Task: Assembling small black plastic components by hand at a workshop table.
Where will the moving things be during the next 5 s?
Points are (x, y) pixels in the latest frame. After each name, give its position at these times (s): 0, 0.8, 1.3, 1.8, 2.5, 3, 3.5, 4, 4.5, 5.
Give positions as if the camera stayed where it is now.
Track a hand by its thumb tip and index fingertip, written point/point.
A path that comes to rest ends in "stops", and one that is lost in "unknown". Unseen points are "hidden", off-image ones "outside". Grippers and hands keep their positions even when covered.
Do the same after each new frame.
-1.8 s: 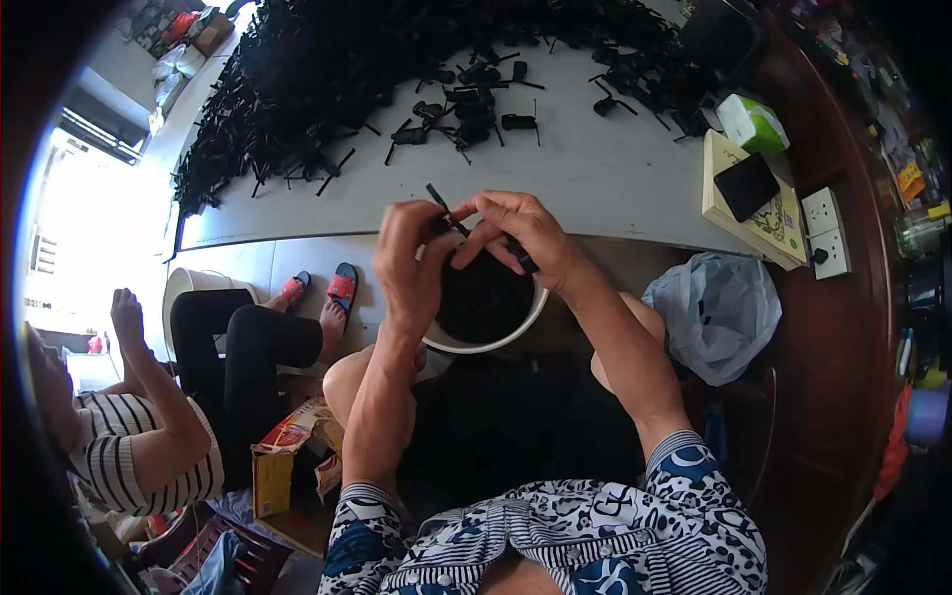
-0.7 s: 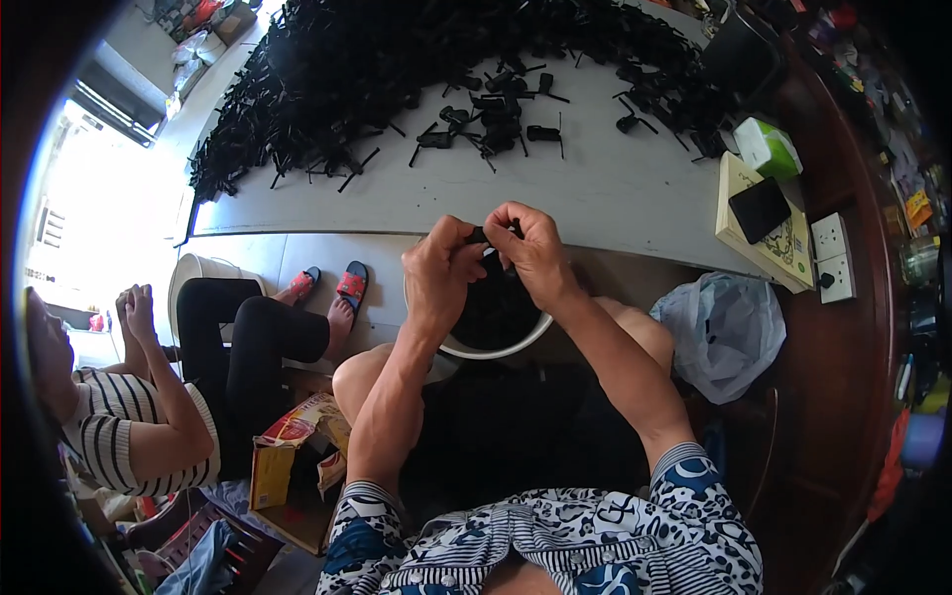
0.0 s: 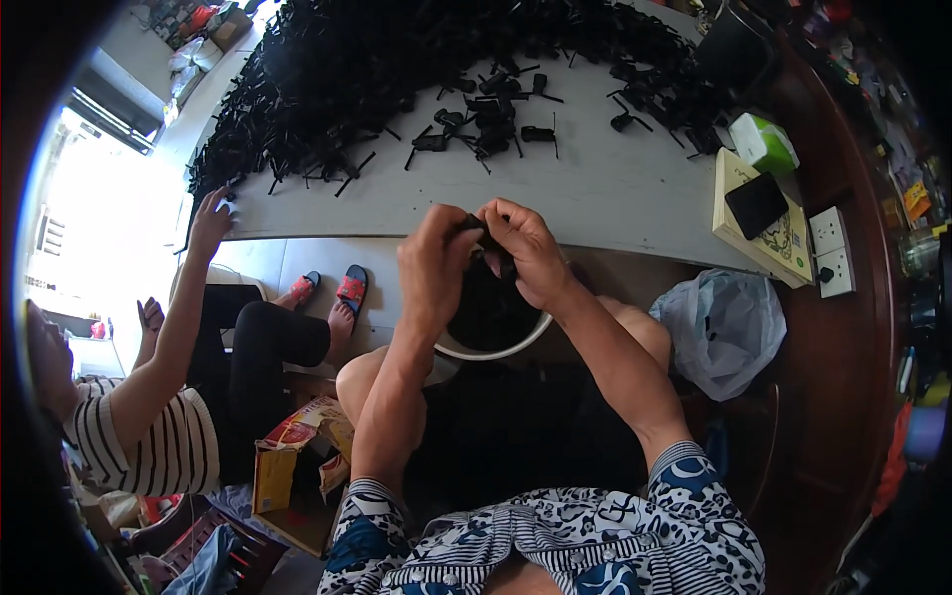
small black plastic part with stem: (474, 226) (468, 238) (477, 253) hidden hidden hidden hidden hidden hidden hidden
small black plastic part with stem: (504, 263) (504, 254) (503, 249) (502, 245) (485, 242) (484, 253) (478, 239) (475, 233) (461, 223) (495, 237)
left hand: (472, 230)/(460, 226) (471, 238)/(468, 246) (470, 236)/(468, 253) (492, 272)/(487, 235) (473, 238)/(476, 241) (483, 261)/(487, 251) (477, 248)/(470, 251) (482, 240)/(470, 239) (479, 238)/(465, 241) (483, 226)/(478, 240)
right hand: (482, 217)/(482, 233) (469, 247)/(475, 232) (471, 261)/(478, 241) (500, 211)/(489, 212) (497, 240)/(495, 229) (490, 262)/(502, 251) (485, 220)/(489, 234) (487, 212)/(485, 230) (481, 210)/(477, 227) (482, 245)/(495, 238)

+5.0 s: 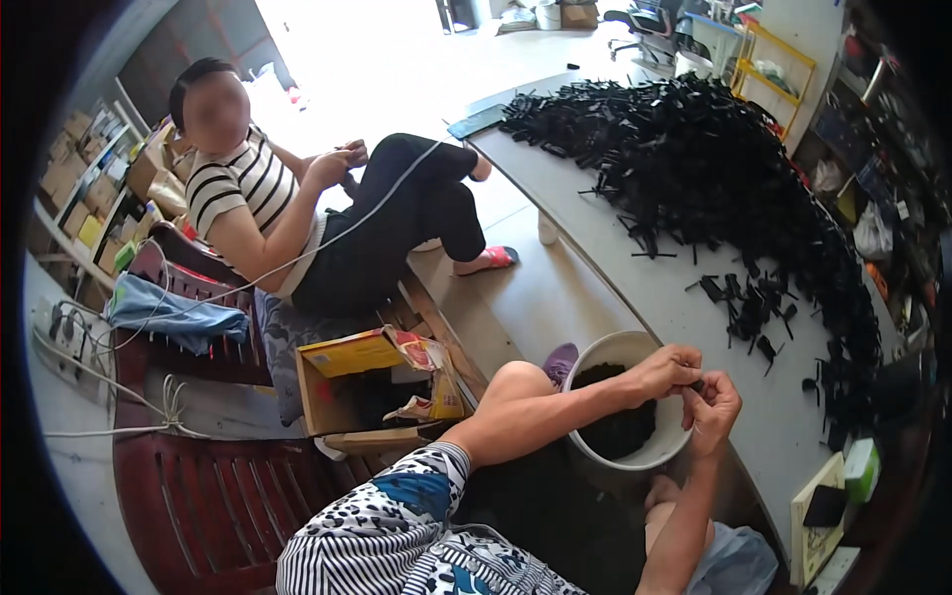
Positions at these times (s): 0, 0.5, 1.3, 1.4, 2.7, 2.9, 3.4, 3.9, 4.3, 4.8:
handful of black plastic parts: (765, 347) (765, 347) (746, 327) (745, 328) (760, 376) (714, 377) (710, 387) (719, 388) (721, 394) (709, 394)
left hand: (699, 374)/(688, 379) (688, 376)/(681, 380) (671, 415)/(666, 400) (671, 414)/(666, 399) (705, 367)/(710, 354) (709, 380)/(704, 359) (690, 381)/(691, 366) (699, 364)/(701, 359) (690, 364)/(694, 359) (692, 377)/(697, 369)
right hand: (687, 383)/(698, 387) (695, 378)/(703, 380) (726, 336)/(751, 311) (729, 334)/(753, 315) (773, 355)/(764, 355) (717, 360)/(707, 365) (714, 372)/(703, 382) (722, 371)/(711, 371) (731, 380)/(720, 385) (699, 380)/(703, 383)

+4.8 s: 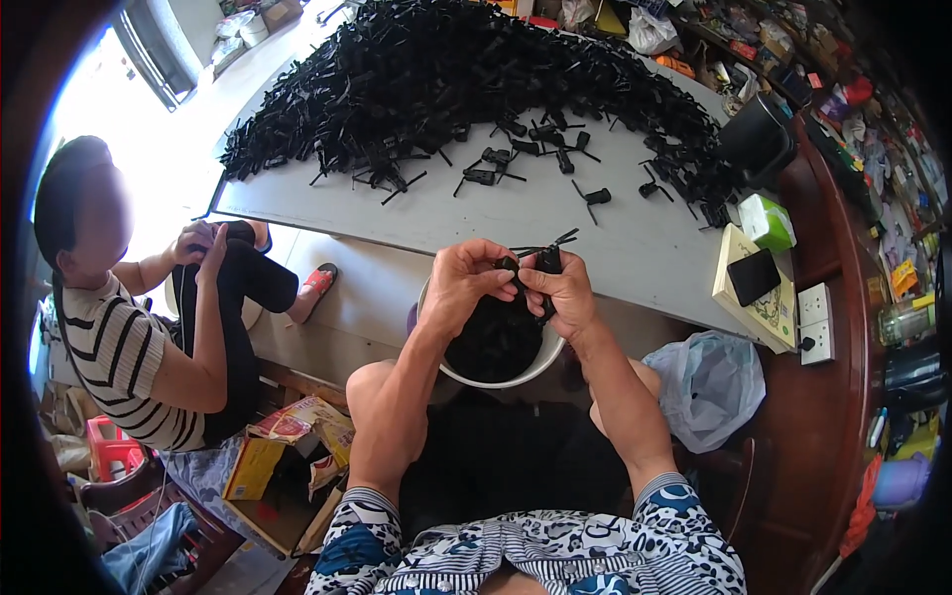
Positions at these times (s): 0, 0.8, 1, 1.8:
right hand: (520, 268)/(528, 266) (506, 285)/(521, 269) (509, 286)/(522, 265) (536, 252)/(534, 252)

